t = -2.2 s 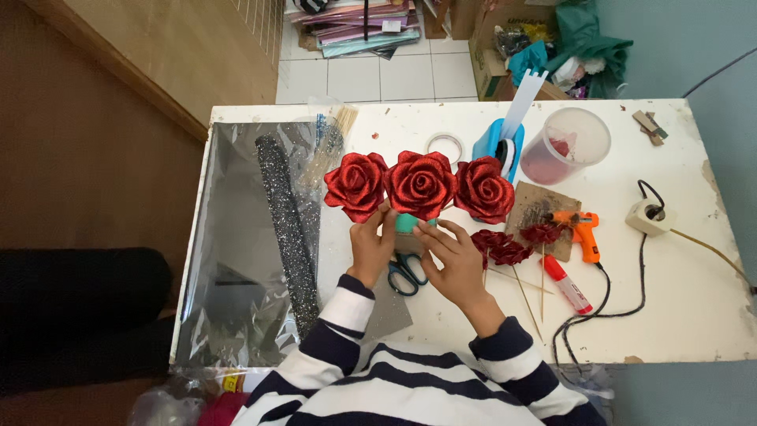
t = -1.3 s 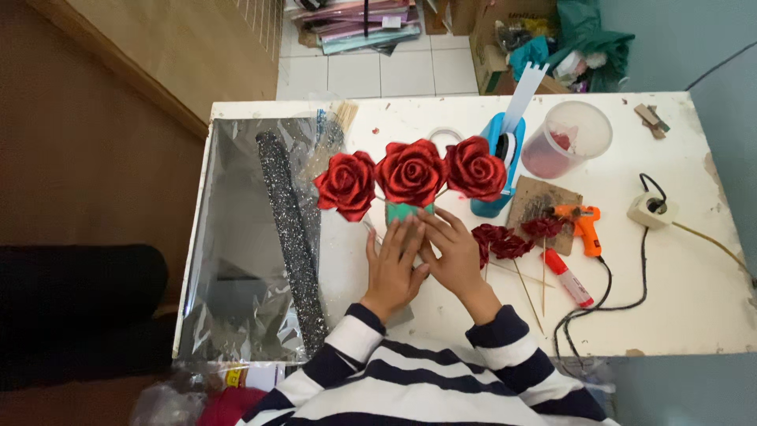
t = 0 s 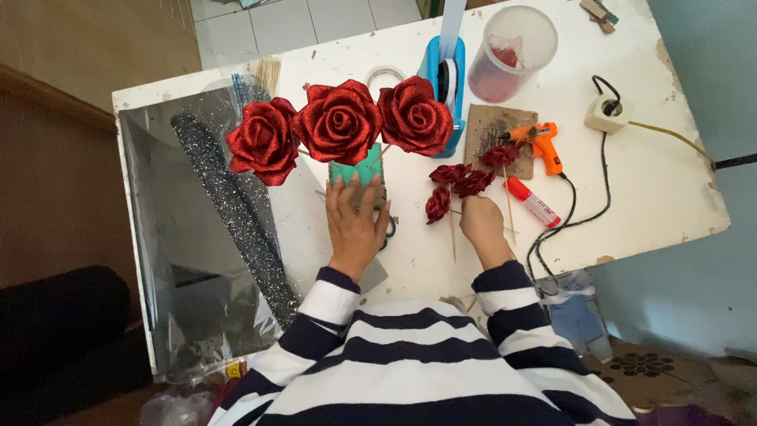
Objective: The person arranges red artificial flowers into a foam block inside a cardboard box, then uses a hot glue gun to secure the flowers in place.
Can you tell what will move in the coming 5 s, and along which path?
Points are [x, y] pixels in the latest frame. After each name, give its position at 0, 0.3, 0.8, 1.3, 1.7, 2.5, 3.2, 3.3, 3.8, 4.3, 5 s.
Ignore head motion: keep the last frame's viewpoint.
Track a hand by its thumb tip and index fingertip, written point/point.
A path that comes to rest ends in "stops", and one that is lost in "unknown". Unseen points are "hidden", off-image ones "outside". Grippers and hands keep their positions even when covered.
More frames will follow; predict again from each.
cardboard box with green foam and red roses: [357, 178] [361, 184] [364, 182] [367, 182] [357, 182] [337, 173] stops
red glitter rose on a skewer: [455, 176] [459, 146] [500, 13] [409, 6] [397, 24] [391, 64] [408, 80] [406, 86] [392, 88] [386, 95] [381, 94]
left hand: [387, 205]/[379, 182] [394, 206]/[376, 191] [388, 205]/[380, 193] [387, 206]/[381, 196] [367, 209]/[364, 195] [338, 210]/[327, 179] [342, 208]/[319, 172] [340, 207]/[319, 172] [336, 205]/[316, 173] [334, 202]/[314, 175] [330, 197]/[312, 175]
right hand: [470, 221]/[470, 217] [464, 187]/[461, 177] [455, 81]/[455, 77] [391, 89]/[390, 80] [383, 101]/[380, 89] [369, 126]/[367, 116] [378, 134]/[379, 124] [374, 138]/[376, 128] [366, 142]/[367, 133] [364, 144]/[365, 136] [352, 148]/[351, 150]

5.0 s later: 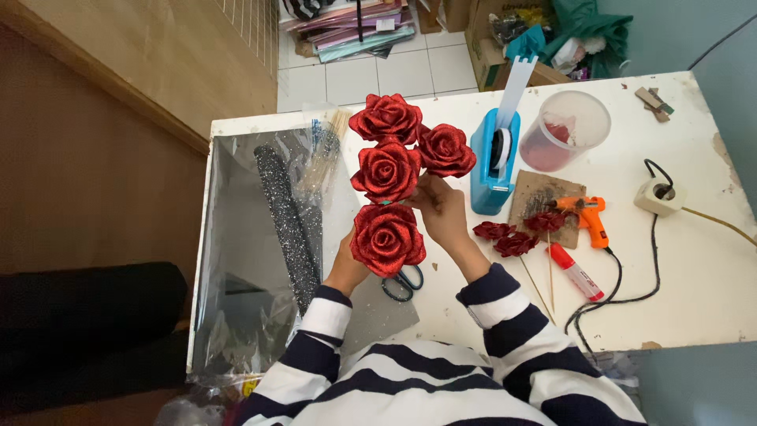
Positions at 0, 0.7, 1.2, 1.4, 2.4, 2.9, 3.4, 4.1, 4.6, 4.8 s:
cardboard box with green foam and red roses: [389, 214] [388, 206] [404, 223] [397, 219] [399, 216] [391, 214] [393, 212] [405, 223] [399, 221] [395, 221]
red glitter rose on a skewer: [446, 150] [432, 126] [417, 104] [421, 106] [436, 102] [419, 102] [426, 106] [450, 121] [449, 122] [445, 125]
red glitter rose on a skewer: [491, 231] [491, 231] [486, 225] [485, 207] [372, 197] [343, 178] [305, 156] [291, 175] [285, 183] [280, 178]
left hand: [383, 232]/[371, 209] [396, 236]/[390, 217] [404, 236]/[396, 217] [407, 238]/[395, 217] [403, 233]/[383, 195] [364, 210]/[343, 200] [360, 191]/[367, 188] [354, 205]/[358, 201] [349, 206]/[355, 204] [344, 206]/[348, 202]
right hand: [411, 192]/[410, 193] [500, 234]/[499, 234] [484, 277]/[485, 277] [474, 264]/[476, 260] [395, 214]/[394, 232] [386, 205]/[379, 197] [391, 228]/[384, 221] [395, 243]/[427, 213] [373, 240]/[412, 209] [382, 251]/[402, 232]

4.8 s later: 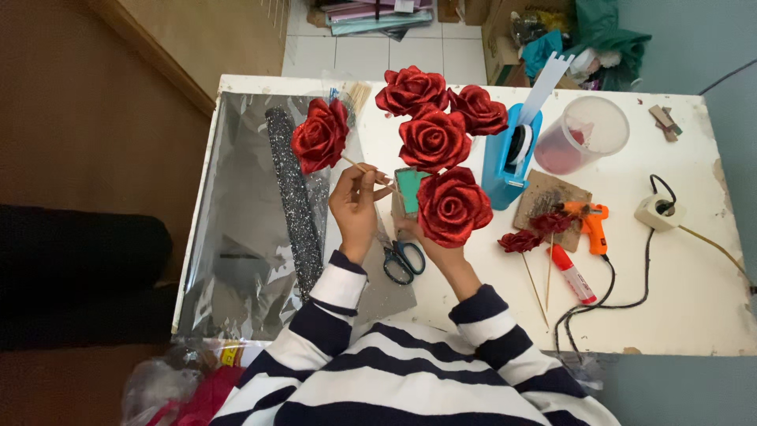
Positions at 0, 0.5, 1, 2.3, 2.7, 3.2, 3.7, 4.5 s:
red glitter rose on a skewer: [478, 110] [490, 96] [485, 88] [480, 120] [496, 140] [494, 151] [492, 152] [478, 144]
red glitter rose on a skewer: [321, 135] [307, 130] [302, 154] [306, 146] [333, 152] [357, 154] [357, 159] [366, 88]
left hand: [370, 177]/[375, 174] [364, 166]/[370, 163] [358, 164]/[364, 167] [366, 170]/[368, 175] [385, 184]/[381, 187] [397, 190]/[397, 191] [403, 203]/[393, 206] [409, 209]/[382, 173]
right hand: [395, 230]/[417, 213] [413, 217]/[421, 178] [404, 198]/[453, 154] [409, 215]/[435, 193] [411, 218]/[436, 200] [413, 223]/[436, 206] [413, 221]/[435, 206] [409, 221]/[422, 193]

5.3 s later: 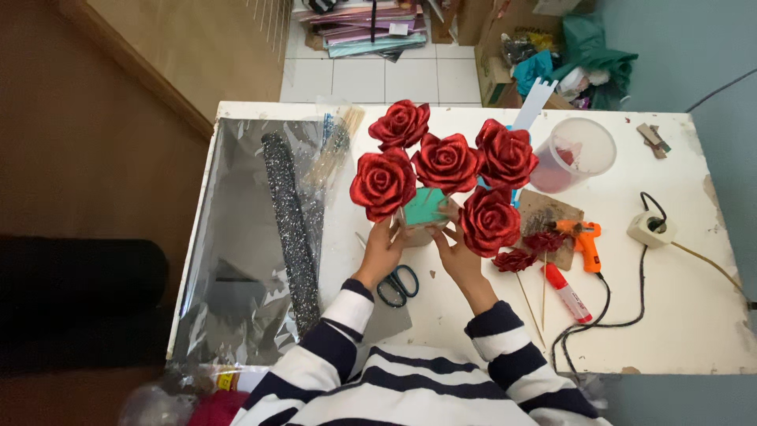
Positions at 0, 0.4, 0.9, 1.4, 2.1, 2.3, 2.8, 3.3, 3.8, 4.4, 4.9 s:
cardboard box with green foam and red roses: [421, 215] [422, 203] [432, 197] [421, 241] [421, 237] [421, 236] [423, 204] [421, 204] [424, 198] [418, 198] [416, 204]
red glitter rose on a skewer: [490, 221] [485, 162] [468, 130] [445, 119] [439, 115] [439, 117] [479, 92] [486, 152] [499, 156] [475, 201] [471, 201]
red glitter rose on a skewer: [400, 123] [358, 133] [412, 72] hidden hidden hidden [363, 136] [358, 151] [378, 119] [396, 107] [385, 110]
left hand: [417, 234]/[402, 199] [416, 226]/[399, 197] [434, 221]/[420, 199] [407, 196]/[405, 194] [404, 191]/[403, 188] [405, 192]/[404, 189] [436, 224]/[405, 193] [437, 239]/[418, 218] [431, 225]/[405, 196] [415, 235]/[417, 208] [416, 238]/[420, 214]
right hand: [428, 233]/[441, 214] [419, 234]/[439, 207] [419, 219]/[460, 185] [399, 245]/[443, 209] [401, 242]/[444, 205] [403, 240]/[445, 204] [406, 223]/[448, 190] [417, 244]/[432, 215] [421, 243]/[431, 215] [422, 239]/[415, 216] [435, 249]/[431, 224]

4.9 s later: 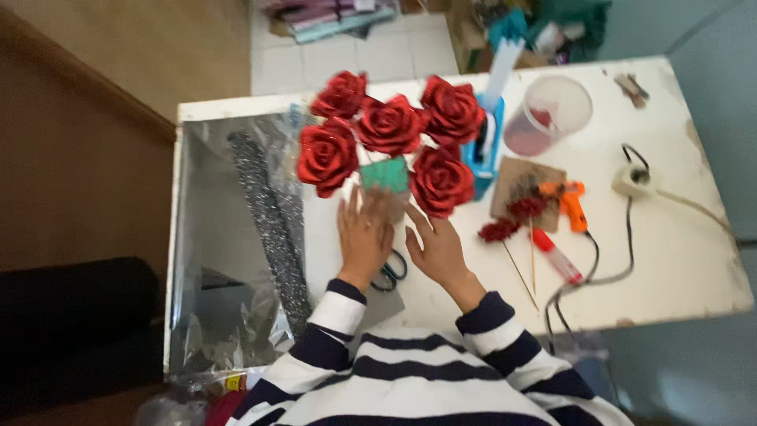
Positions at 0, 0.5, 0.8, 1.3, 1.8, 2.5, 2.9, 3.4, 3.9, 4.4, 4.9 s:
cardboard box with green foam and red roses: [386, 189] [382, 187] [385, 190] [391, 186] [383, 185] [381, 184] [383, 183] [402, 210] [405, 217] stops
red glitter rose on a skewer: [441, 180] [423, 178] [442, 175] [459, 162] [464, 160] [458, 141] [455, 126] [450, 89] [451, 97] [455, 101] [448, 99]
red glitter rose on a skewer: [339, 96] [325, 94] [337, 95] [354, 81] [356, 75] [351, 66] [349, 58] hidden hidden hidden hidden
red glitter rose on a skewer: [498, 230] [498, 227] [440, 235] [495, 238] [423, 142] [401, 110] [398, 87] [444, 52] [407, 69] [397, 85] [395, 102]
left hand: [391, 224]/[391, 200] [379, 225]/[387, 199] [380, 220]/[393, 198] [382, 206]/[387, 195] [380, 205]/[390, 194] [378, 200]/[389, 183] [384, 204]/[360, 164] [408, 218]/[386, 176] [410, 224]/[391, 181] [410, 228]/[392, 186] [409, 227]/[390, 187]
right hand: [411, 233]/[403, 209] [511, 269]/[515, 266] [455, 259]/[451, 259] [438, 225]/[428, 216] [391, 180]/[395, 175] [388, 171]/[382, 164] [390, 161]/[385, 159] [408, 152]/[402, 151] [401, 165]/[400, 168] [400, 161]/[401, 165] [401, 174]/[398, 176]

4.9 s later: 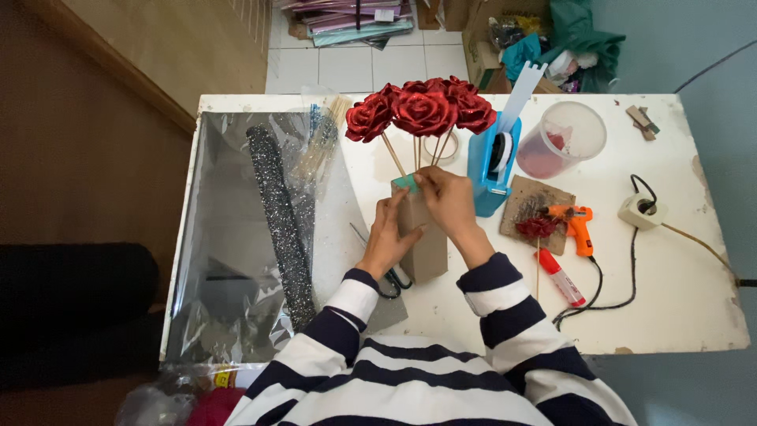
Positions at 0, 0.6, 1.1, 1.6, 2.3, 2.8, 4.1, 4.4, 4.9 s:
cardboard box with green foam and red roses: [419, 225] [416, 209] [420, 206] [420, 216] [429, 218] [431, 217] [429, 218] [430, 216] [431, 211]
red glitter rose on a skewer: [473, 112] [467, 108] [455, 142] [463, 116] [491, 122] [491, 126] [487, 133] [487, 145] [480, 148]
red glitter rose on a skewer: hidden [378, 81] [404, 71] [406, 75] stops
red glitter rose on a skewer: [423, 110] [412, 105] [388, 135] [398, 110] [426, 120] [428, 127] [423, 138] [417, 144] [410, 148]
left hand: [422, 234]/[407, 192] [416, 216]/[399, 177] [418, 222]/[398, 179] [412, 179]/[409, 176] [425, 185]/[425, 181] [430, 187]/[426, 185] [426, 189]/[426, 185] [417, 193]/[426, 192] [419, 193]/[422, 180]
right hand: [420, 181]/[417, 183] [438, 179]/[438, 173] [422, 218]/[441, 170] [420, 218]/[437, 173] [434, 223]/[446, 177] [437, 223]/[448, 177] [433, 227]/[446, 178] stops

